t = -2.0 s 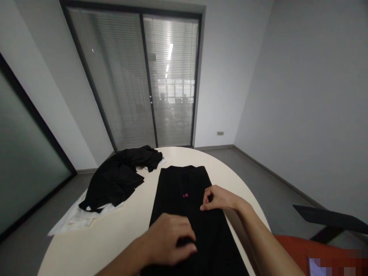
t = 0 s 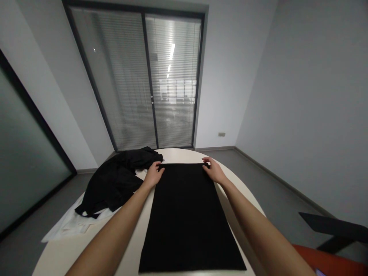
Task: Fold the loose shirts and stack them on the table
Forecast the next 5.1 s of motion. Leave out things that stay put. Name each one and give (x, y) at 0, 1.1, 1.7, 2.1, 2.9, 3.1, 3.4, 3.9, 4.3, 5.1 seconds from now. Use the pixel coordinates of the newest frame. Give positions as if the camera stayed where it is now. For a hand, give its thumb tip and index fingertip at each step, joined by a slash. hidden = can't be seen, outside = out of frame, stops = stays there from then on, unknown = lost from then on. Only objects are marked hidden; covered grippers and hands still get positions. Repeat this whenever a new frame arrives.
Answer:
black folded T-shirt: (187, 210) (186, 208) (186, 198) (187, 198) (186, 188) stops
left hand: (165, 169)/(162, 164) (160, 181)/(158, 173) (158, 184)/(159, 177) (159, 195)/(157, 187) (157, 198)/(156, 192) (154, 213)/(156, 196) (152, 213)/(156, 198) (151, 211)/(154, 200) (153, 210)/(149, 206) (158, 220)/(164, 216)
right hand: (204, 167)/(202, 161) (205, 174)/(206, 173) (206, 177)/(210, 181) (206, 183)/(213, 188) (208, 183)/(212, 184) (213, 204)/(212, 187) (223, 225)/(210, 191) (222, 221)/(209, 204) (218, 221)/(215, 214) (201, 227)/(199, 217)

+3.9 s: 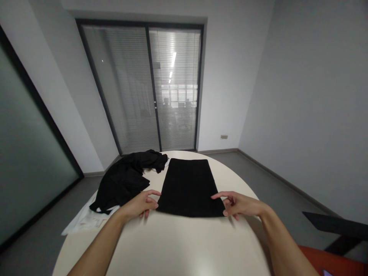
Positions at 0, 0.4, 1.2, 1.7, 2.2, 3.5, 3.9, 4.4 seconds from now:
black folded T-shirt: (190, 187) (190, 188) (189, 187) (187, 211) (188, 218) (190, 215) (188, 213) (190, 206)
left hand: (159, 206)/(161, 197) (161, 206)/(156, 204) (166, 215)/(171, 212) (159, 254)/(164, 249) (171, 205)/(173, 192) (173, 177)/(171, 175) (169, 177)/(169, 174) (170, 166)/(170, 162)
right hand: (224, 216)/(212, 201) (221, 216)/(218, 211) (206, 222)/(203, 213) (214, 267)/(210, 257) (197, 196)/(196, 185) (204, 177)/(206, 175) (206, 178)/(207, 175) (209, 166)/(208, 164)

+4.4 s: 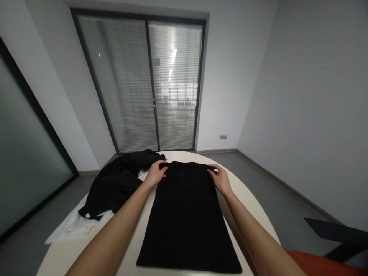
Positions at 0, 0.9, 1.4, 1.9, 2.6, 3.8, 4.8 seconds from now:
black folded T-shirt: (187, 212) (187, 223) (188, 213) stops
left hand: (168, 168)/(168, 163) (159, 193)/(159, 187) (167, 168)/(165, 165) (165, 176)/(162, 169) (162, 194)/(158, 191) (162, 185)/(162, 178) (162, 186)/(163, 180)
right hand: (208, 169)/(207, 166) (214, 184)/(210, 180) (209, 169)/(208, 164) (208, 178)/(210, 166) (213, 194)/(214, 188) (211, 176)/(211, 167) (208, 187)/(209, 171)

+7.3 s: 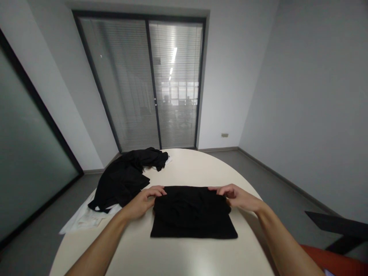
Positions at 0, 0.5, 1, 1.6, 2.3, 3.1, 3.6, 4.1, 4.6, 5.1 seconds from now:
left hand: (163, 199)/(162, 203) (163, 204)/(163, 208) (168, 207)/(171, 204) (167, 196)/(165, 198) (173, 212)/(173, 209) (174, 207)/(172, 211) (160, 193)/(163, 185) (161, 192)/(163, 185) (162, 189)/(163, 186) (163, 189)/(164, 186)
right hand: (224, 205)/(220, 201) (221, 201)/(217, 203) (218, 213)/(219, 214) (185, 220)/(172, 214) (199, 219)/(195, 214) (210, 204)/(209, 206) (220, 196)/(213, 189) (218, 195)/(212, 188) (217, 191)/(212, 184) (216, 188)/(209, 188)

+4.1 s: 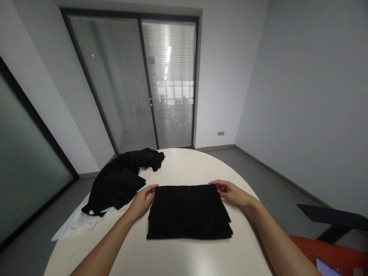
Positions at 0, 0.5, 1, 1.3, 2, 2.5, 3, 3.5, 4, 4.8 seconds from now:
black folded T-shirt: (187, 211) (187, 211) (187, 211) (187, 211) (186, 211) (189, 207) (189, 204) stops
left hand: (156, 192)/(159, 186) (157, 189)/(159, 186) (159, 190)/(160, 187) (158, 190)/(159, 188) (158, 191)/(159, 186) (159, 187)/(160, 184) (160, 185)/(161, 183) (155, 184)/(158, 179) (163, 208)/(165, 204) (161, 218)/(173, 205)
right hand: (213, 193)/(208, 186) (212, 189)/(207, 182) (210, 186)/(204, 186) (210, 195)/(202, 187) (209, 191)/(203, 184) (211, 186)/(205, 182) (213, 185)/(207, 182) (215, 181)/(209, 178) (217, 197)/(213, 191) (219, 219)/(210, 208)

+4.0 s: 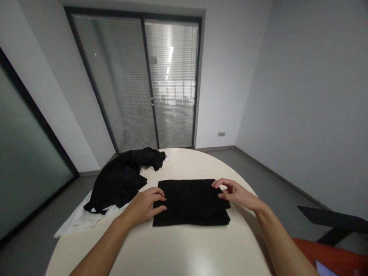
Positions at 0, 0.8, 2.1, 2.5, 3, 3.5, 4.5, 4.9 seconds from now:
left hand: (165, 207)/(167, 202) (163, 217)/(175, 204) (168, 217)/(175, 192) (168, 216)/(173, 191) (169, 213)/(172, 190) (167, 222)/(179, 198) (165, 195)/(172, 189) (162, 188)/(165, 183)
right hand: (219, 197)/(214, 191) (221, 219)/(212, 208) (210, 194)/(207, 180) (213, 184)/(218, 188) (212, 179)/(216, 186) (212, 178)/(217, 184) (194, 207)/(190, 188) (222, 221)/(209, 201)

